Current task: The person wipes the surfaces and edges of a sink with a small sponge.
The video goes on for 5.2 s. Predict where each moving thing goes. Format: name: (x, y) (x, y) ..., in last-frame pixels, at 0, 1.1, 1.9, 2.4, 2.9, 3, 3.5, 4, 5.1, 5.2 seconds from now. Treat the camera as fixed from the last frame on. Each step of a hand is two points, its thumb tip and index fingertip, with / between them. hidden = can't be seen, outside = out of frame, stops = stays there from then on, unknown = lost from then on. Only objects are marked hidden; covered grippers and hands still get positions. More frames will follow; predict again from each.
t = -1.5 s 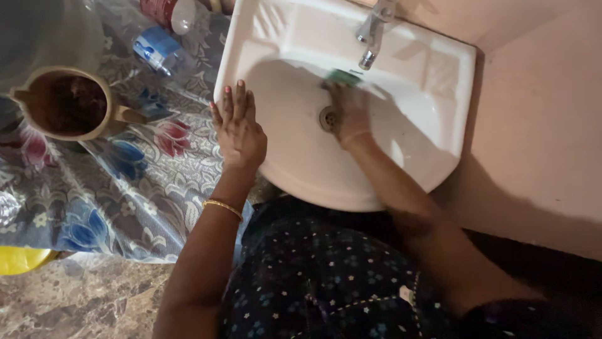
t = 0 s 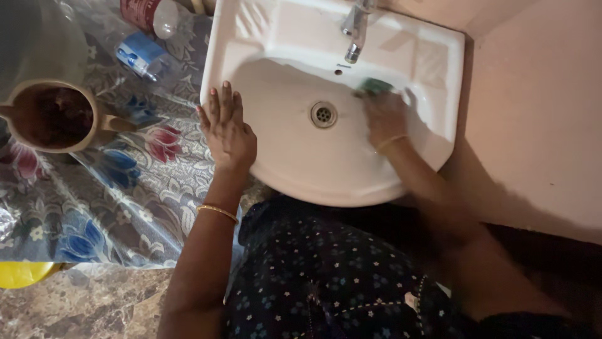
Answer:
small green sponge: (375, 89) (406, 131) (300, 155) (369, 142) (281, 92) (302, 95) (296, 150) (359, 136) (330, 115) (340, 130)
right hand: (373, 124)/(365, 95) (405, 127)/(411, 120) (308, 165)/(303, 153) (377, 146)/(374, 142) (297, 106)/(289, 96) (316, 105)/(315, 102) (304, 156)/(298, 150) (344, 155)/(345, 152) (338, 140)/(339, 134) (339, 153)/(340, 151)

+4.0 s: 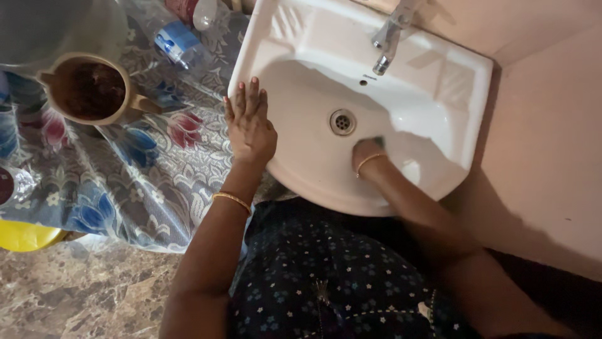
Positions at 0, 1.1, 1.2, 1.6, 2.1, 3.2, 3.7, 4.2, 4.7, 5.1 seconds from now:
small green sponge: (376, 143) (350, 119) (358, 135) (313, 159) (314, 168) (361, 183) (336, 175) hidden hidden hidden
left hand: (262, 122)/(262, 90) (264, 121)/(262, 89) (264, 121)/(261, 89) (261, 119)/(262, 89) (262, 120)/(261, 91) (309, 147)/(300, 135) (341, 147)/(326, 119) (364, 186)/(353, 175) (327, 181)/(328, 171) (293, 137)/(289, 117)
right hand: (359, 160)/(360, 157) (355, 145)/(357, 139) (355, 158)/(355, 156) (317, 166)/(305, 151) (308, 174)/(316, 179) (364, 196)/(359, 176) (344, 183)/(345, 163) (401, 162)/(397, 161) stops

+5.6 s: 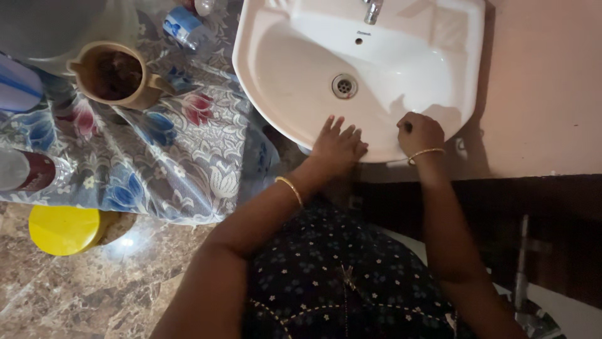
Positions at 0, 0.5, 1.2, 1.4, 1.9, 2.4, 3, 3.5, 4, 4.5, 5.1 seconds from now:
small green sponge: hidden hidden hidden hidden hidden hidden (307, 123) (375, 140) hidden hidden (254, 48)
left hand: (364, 147)/(355, 131) (300, 106)/(288, 89) (289, 97)/(281, 75) (311, 121)/(304, 102) (311, 141)/(317, 130) (357, 155)/(363, 141) (314, 134)/(315, 122) (378, 155)/(379, 138) (278, 94)/(256, 61) (272, 62)/(253, 24) (252, 55)/(227, 33)
right hand: (403, 124)/(399, 125) (404, 126)/(401, 125) (406, 126)/(403, 126) (405, 127)/(402, 126) (406, 127)/(403, 129) (408, 124)/(405, 124) (408, 127)/(405, 126) (408, 125)/(405, 126) (405, 128)/(403, 129) (401, 125)/(399, 126) (275, 73)/(253, 54)

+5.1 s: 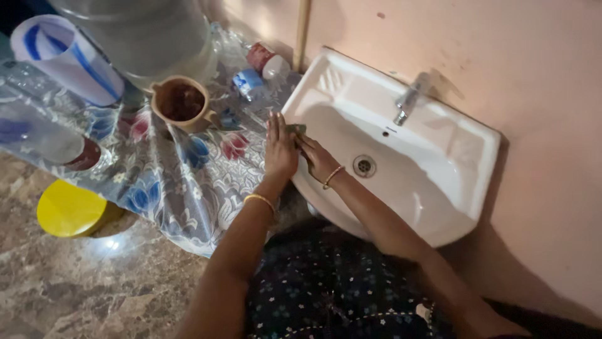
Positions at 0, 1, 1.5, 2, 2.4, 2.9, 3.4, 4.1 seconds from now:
small green sponge: (295, 131) (322, 68) (319, 67) (319, 64) (371, 95) (328, 88) (324, 77) (324, 91)
left hand: (292, 135)/(279, 114) (293, 142)/(293, 113) stops
right hand: (304, 154)/(293, 135) (324, 90)/(320, 69) (314, 88)/(316, 65) (304, 88)/(322, 64) (339, 111)/(371, 92) (303, 119)/(319, 91) (296, 101)/(315, 75) (303, 122)/(317, 92)

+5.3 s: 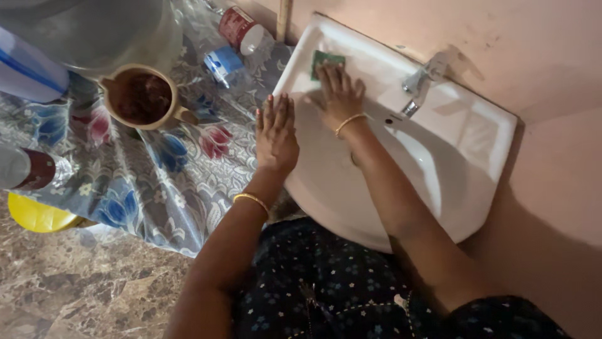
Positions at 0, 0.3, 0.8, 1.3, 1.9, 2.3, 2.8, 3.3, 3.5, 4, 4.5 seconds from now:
small green sponge: (327, 65) (391, 80) (345, 70) (341, 70) (340, 61) (377, 56) (352, 61) (342, 65) (329, 39) (347, 50) (390, 80)
right hand: (308, 100)/(321, 68) (350, 108)/(383, 77) (312, 104)/(336, 68) (305, 109)/(332, 69) (301, 96)/(332, 60) (326, 77)/(366, 51) (325, 88)/(347, 62) (321, 93)/(337, 66) (297, 69)/(319, 39) (316, 71)/(338, 45) (344, 99)/(372, 74)

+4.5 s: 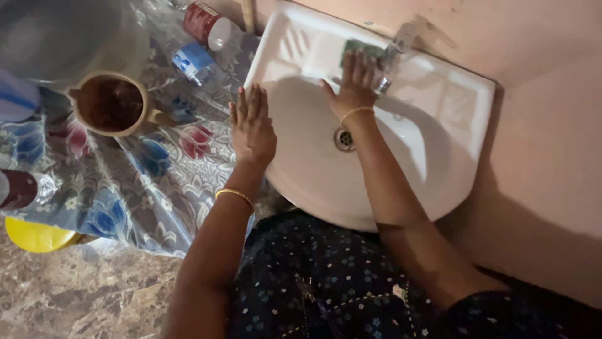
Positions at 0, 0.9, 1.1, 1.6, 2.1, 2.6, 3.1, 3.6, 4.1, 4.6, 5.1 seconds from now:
small green sponge: (363, 54) (418, 68) (429, 71) (434, 59) (472, 86) (477, 83) (475, 88) (467, 86) (462, 84) (472, 88) (472, 88)
left hand: (269, 120)/(263, 88) (285, 130)/(276, 97) (287, 123)/(281, 101) (286, 124)/(280, 107) (286, 126)/(281, 110) (329, 139)/(329, 119) (398, 106)/(412, 79) (393, 100)/(407, 72) (438, 117)/(439, 98) (403, 109)/(414, 80) (398, 109)/(415, 78)
right hand: (320, 79)/(345, 50) (386, 94)/(396, 84) (399, 81)/(425, 68) (398, 75)/(429, 59) (422, 86)/(462, 74) (427, 89)/(466, 74) (434, 96)/(465, 85) (426, 97)/(461, 84) (426, 100)/(453, 79) (427, 101)/(460, 83) (428, 100)/(461, 83)

